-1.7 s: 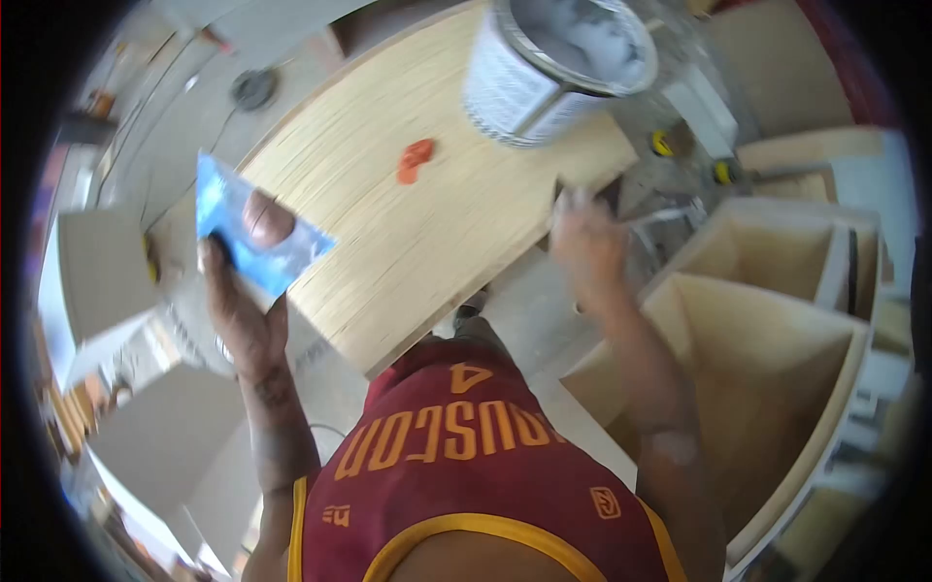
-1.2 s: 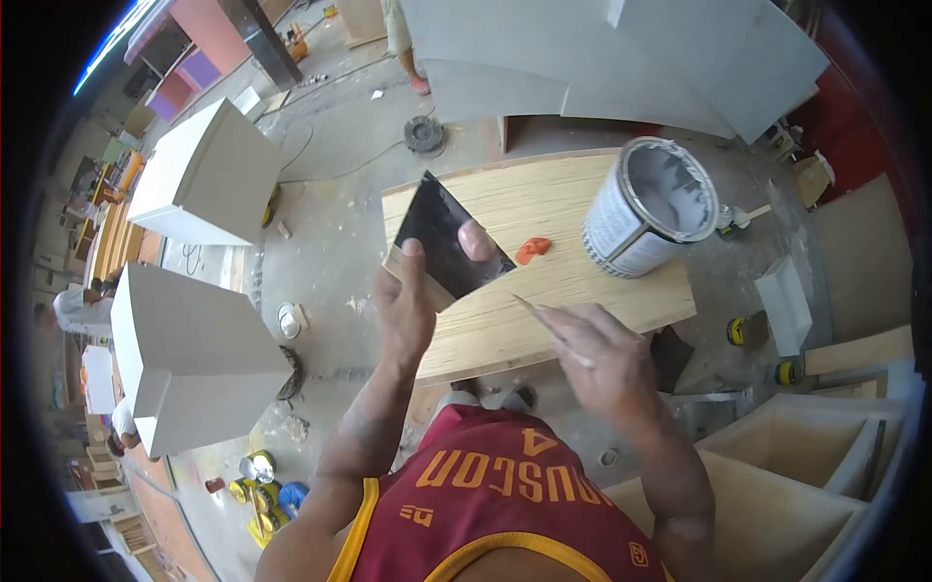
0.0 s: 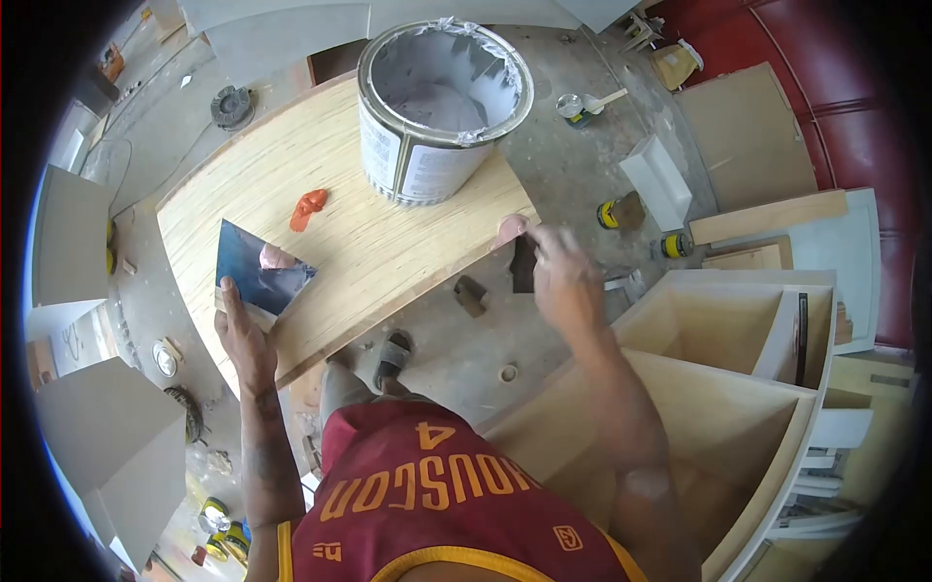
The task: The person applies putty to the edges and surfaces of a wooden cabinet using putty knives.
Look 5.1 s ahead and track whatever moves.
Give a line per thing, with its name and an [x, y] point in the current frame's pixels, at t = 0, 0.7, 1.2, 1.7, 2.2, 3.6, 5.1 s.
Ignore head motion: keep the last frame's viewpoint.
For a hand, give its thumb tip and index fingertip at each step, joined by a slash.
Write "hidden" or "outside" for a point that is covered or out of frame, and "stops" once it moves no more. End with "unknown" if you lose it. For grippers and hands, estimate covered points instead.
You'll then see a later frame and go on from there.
wide metal putty knife: [258, 274] [259, 275] [262, 277] [261, 278] [259, 278] [180, 307] [153, 318]
smaller metal putty knife: [524, 233] [512, 229] [496, 223] [527, 203] [489, 213] [408, 270] [233, 400]
left hand: [224, 281]/[251, 275] [224, 279]/[250, 273] [231, 282]/[253, 273] [231, 281]/[254, 278] [229, 277]/[254, 280] [152, 306]/[177, 292] [128, 321]/[146, 303]
right hand: [535, 258]/[520, 225] [509, 253]/[509, 215] [497, 249]/[507, 209] [530, 220]/[538, 193] [486, 228]/[498, 199] [407, 298]/[417, 262] [244, 422]/[236, 386]

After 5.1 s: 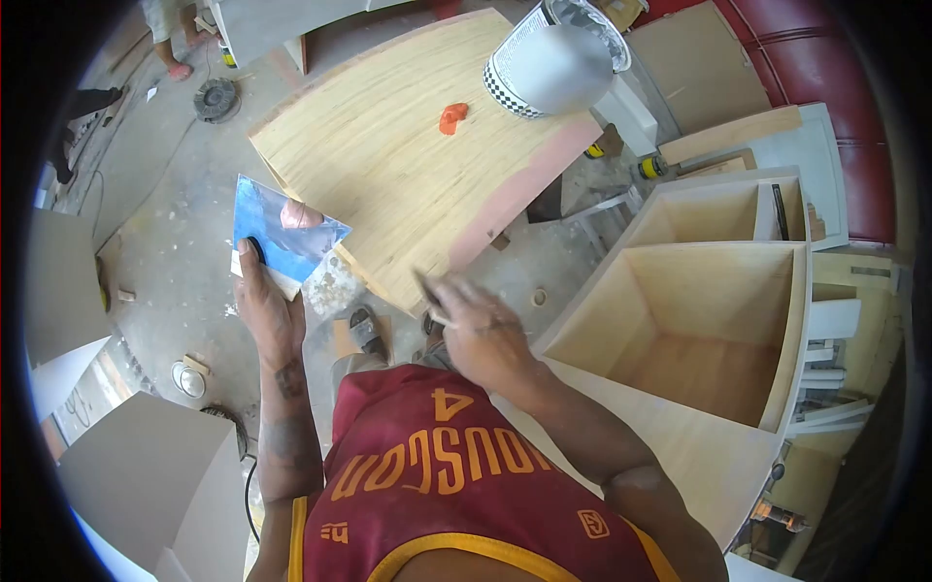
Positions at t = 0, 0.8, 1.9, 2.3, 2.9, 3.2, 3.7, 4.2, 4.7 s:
wide metal putty knife: [284, 236] [270, 253] [249, 254] [244, 259] [447, 221] [394, 190] [418, 168] [388, 179] [421, 172]
smaller metal putty knife: [431, 292] [479, 230] [401, 315] [485, 306] [598, 281] [605, 259] [611, 183] [609, 175] [559, 192]
left hand: [241, 247]/[265, 223] [229, 264]/[251, 239] [211, 266]/[234, 244] [203, 269]/[231, 241] [400, 201]/[430, 191] [361, 181]/[384, 163] [405, 163]/[412, 164] [401, 196]/[370, 170] [420, 173]/[414, 169]
right hand: [448, 314]/[437, 273] [490, 253]/[485, 222] [415, 333]/[412, 299] [492, 334]/[479, 313] [597, 309]/[590, 279] [607, 270]/[599, 260] [612, 192]/[609, 181] [605, 182]/[613, 166] [555, 205]/[571, 184]

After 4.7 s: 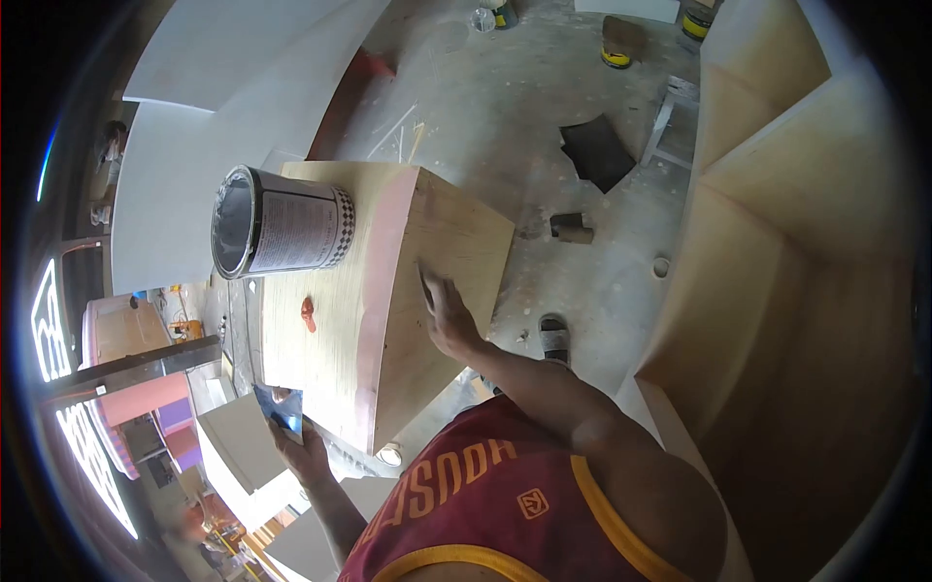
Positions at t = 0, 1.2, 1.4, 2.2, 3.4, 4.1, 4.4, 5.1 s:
wide metal putty knife: [281, 410] [307, 393] [307, 393] [273, 407] [290, 464] [325, 348] [404, 257] [479, 59]
smaller metal putty knife: [427, 288] [431, 290] [452, 239] [425, 270] [334, 252] [637, 255] [636, 259] [659, 136]
left hand: [274, 420]/[277, 412] [295, 402]/[302, 394] [296, 401]/[302, 393] [253, 419]/[256, 390] [302, 457]/[288, 459] [289, 357]/[312, 322] [352, 256]/[381, 230] [447, 47]/[471, 53]
right hand: [440, 297]/[434, 265] [439, 292]/[434, 269] [455, 234]/[456, 224] [441, 288]/[437, 261] [345, 263]/[325, 240] [635, 252]/[638, 240] [636, 262]/[639, 254] [660, 134]/[658, 140]

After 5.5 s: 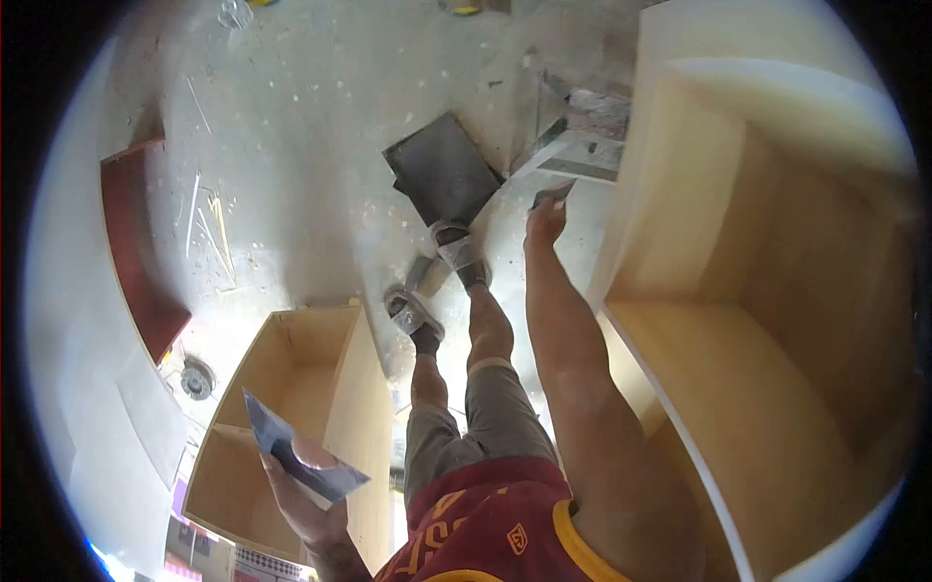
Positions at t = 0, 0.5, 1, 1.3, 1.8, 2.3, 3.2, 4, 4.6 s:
wide metal putty knife: [301, 457] [301, 415] [304, 533] outside outside outside outside outside outside
smaller metal putty knife: [552, 196] [538, 165] [402, 318] outside outside outside outside outside outside
left hand: [276, 459]/[282, 428] [315, 419]/[279, 402] [276, 553]/[282, 521] outside outside outside outside outside outside
right hand: [551, 194]/[558, 187] [528, 163]/[538, 161] [433, 333]/[412, 303] outside outside outside outside outside outside

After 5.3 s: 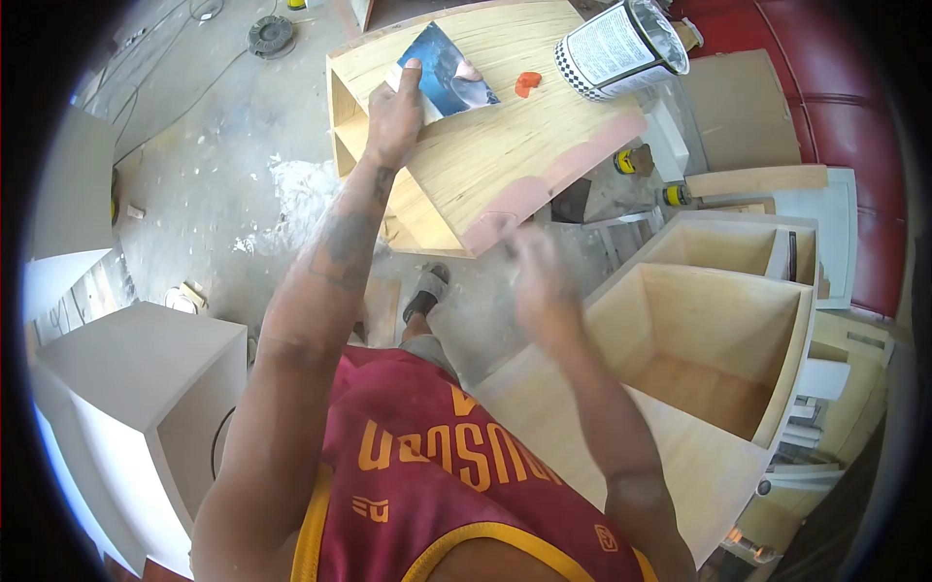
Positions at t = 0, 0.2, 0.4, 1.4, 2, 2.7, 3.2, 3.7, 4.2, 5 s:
wide metal putty knife: [441, 76] [442, 75] [442, 75] [419, 81] [426, 81] [422, 83] [411, 91] [416, 86] [435, 81] [409, 72]
smaller metal putty knife: [510, 240] [559, 165] [505, 204] [664, 122] [634, 129] [634, 124] [632, 113] [641, 112] [591, 141] [639, 140]
left hand: [414, 64]/[428, 80] [414, 64]/[426, 81] [414, 65]/[428, 85] [405, 74]/[400, 70] [402, 63]/[412, 67] [394, 70]/[403, 71] [409, 96]/[383, 78] [392, 77]/[397, 77] [410, 64]/[423, 68] [339, 47]/[401, 40]
right hand: [526, 265]/[520, 221] [562, 183]/[567, 159] [512, 228]/[516, 193] [662, 130]/[667, 114] [645, 139]/[643, 130] [645, 133]/[644, 121] [640, 129]/[639, 116] [643, 122]/[646, 111] [591, 161]/[598, 137] [620, 176]/[628, 130]

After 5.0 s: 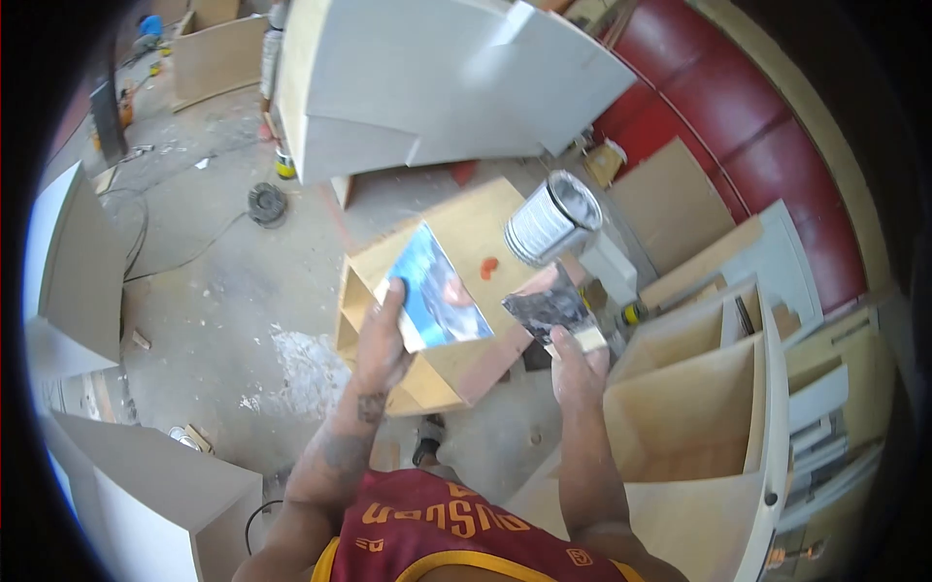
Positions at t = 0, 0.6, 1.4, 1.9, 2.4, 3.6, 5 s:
wide metal putty knife: [431, 292] [392, 324] [511, 276] [547, 320] [438, 270] [443, 267] [435, 277]
smaller metal putty knife: [555, 310] [471, 374] [552, 354] [585, 325] [583, 270] [561, 280] [508, 378]
left hand: [394, 277]/[421, 269] [353, 306]/[390, 288] [494, 270]/[497, 271] [540, 309]/[522, 326] [426, 263]/[427, 272] [432, 262]/[433, 268] [418, 271]/[426, 281]
right hand: [547, 334]/[550, 305] [468, 399]/[484, 350] [563, 359]/[555, 341] [597, 327]/[587, 314] [582, 277]/[586, 265] [563, 288]/[561, 275] [507, 394]/[502, 370]

